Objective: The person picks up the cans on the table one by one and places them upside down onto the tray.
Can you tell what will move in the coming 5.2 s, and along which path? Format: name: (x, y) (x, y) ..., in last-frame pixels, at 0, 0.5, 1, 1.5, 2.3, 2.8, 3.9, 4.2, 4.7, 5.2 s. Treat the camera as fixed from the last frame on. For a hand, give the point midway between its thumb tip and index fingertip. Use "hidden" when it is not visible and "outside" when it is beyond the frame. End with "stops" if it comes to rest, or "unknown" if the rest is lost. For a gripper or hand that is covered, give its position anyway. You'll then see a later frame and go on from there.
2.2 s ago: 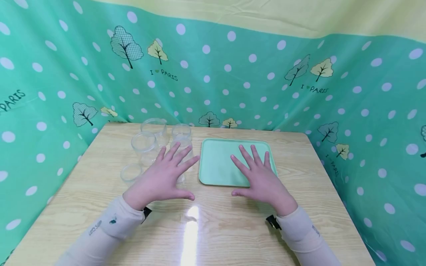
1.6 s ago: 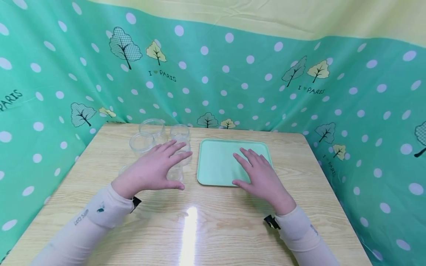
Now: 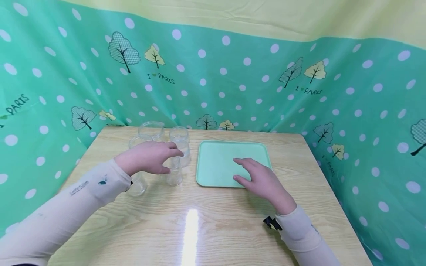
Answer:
tall clear plastic jar: (173, 172) (173, 172) (173, 171) (174, 169) (178, 165) (183, 161) (196, 161) (196, 160) (198, 159) (206, 164)
left hand: (171, 164) (172, 167) (169, 167) (167, 165) (173, 164) (174, 160) (185, 163) (184, 163) (182, 162) (185, 168)

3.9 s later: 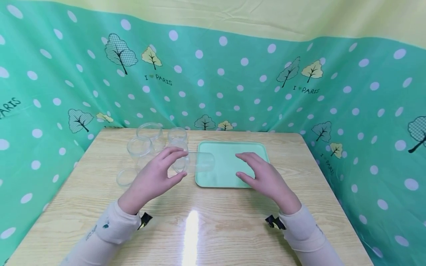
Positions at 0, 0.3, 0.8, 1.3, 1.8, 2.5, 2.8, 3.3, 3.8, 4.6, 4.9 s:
tall clear plastic jar: (194, 162) (195, 161) (197, 160) (204, 165) (209, 169) stops
left hand: (184, 164) (183, 164) (180, 163) (184, 169) (187, 173) (190, 173) stops
right hand: (234, 165) (234, 164) (235, 163) (233, 165) (229, 169) (227, 172) stops

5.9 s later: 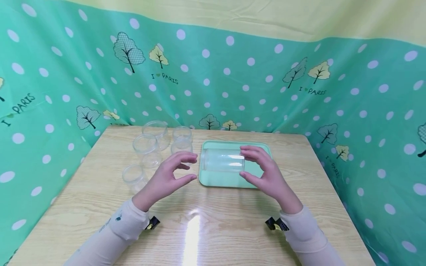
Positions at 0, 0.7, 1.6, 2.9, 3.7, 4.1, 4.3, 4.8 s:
tall clear plastic jar: (222, 160) (231, 148) (237, 141) (250, 144) (260, 145) stops
left hand: (194, 169) (198, 181) (200, 191) (199, 195) (197, 193) stops
right hand: (239, 164) (242, 149) (242, 139) (250, 136) (259, 137) stops

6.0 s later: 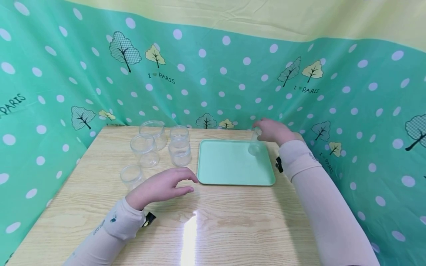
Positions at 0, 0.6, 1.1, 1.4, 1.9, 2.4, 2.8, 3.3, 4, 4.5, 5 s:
left hand: (193, 189) (192, 188) (192, 189) (192, 188) (195, 183) (197, 184) (197, 183) (197, 183) (187, 180) (178, 181) (164, 176)
right hand: (253, 133) (251, 125) (251, 131) (247, 139) (239, 152) (231, 160) (227, 164) stops

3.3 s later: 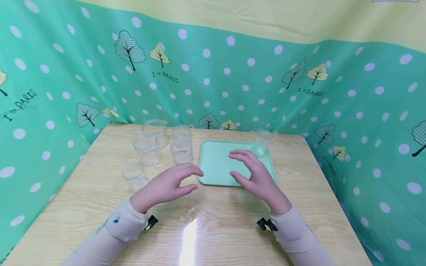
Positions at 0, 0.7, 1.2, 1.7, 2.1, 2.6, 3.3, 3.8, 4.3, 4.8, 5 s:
short clear plastic jar: (135, 177) (135, 177) (135, 177) (135, 177) (135, 177) (135, 177) (135, 177) (141, 178) (143, 177) (152, 172) (157, 168)
left hand: (198, 183) (188, 180) (179, 180) (165, 175) (158, 173) (147, 175) (144, 175) (140, 177) (140, 175) (146, 169) (149, 168)

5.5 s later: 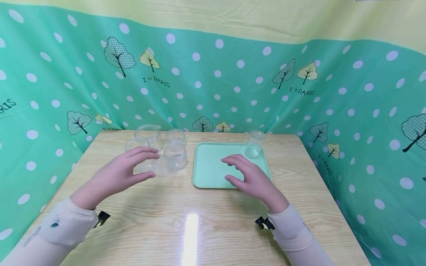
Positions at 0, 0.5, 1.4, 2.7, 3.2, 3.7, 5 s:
short clear plastic jar: (160, 166) (172, 163) (187, 165) (197, 168) (201, 170) stops
left hand: (152, 168) (161, 165) (175, 167) (182, 170) (185, 172) (187, 174) (187, 175)

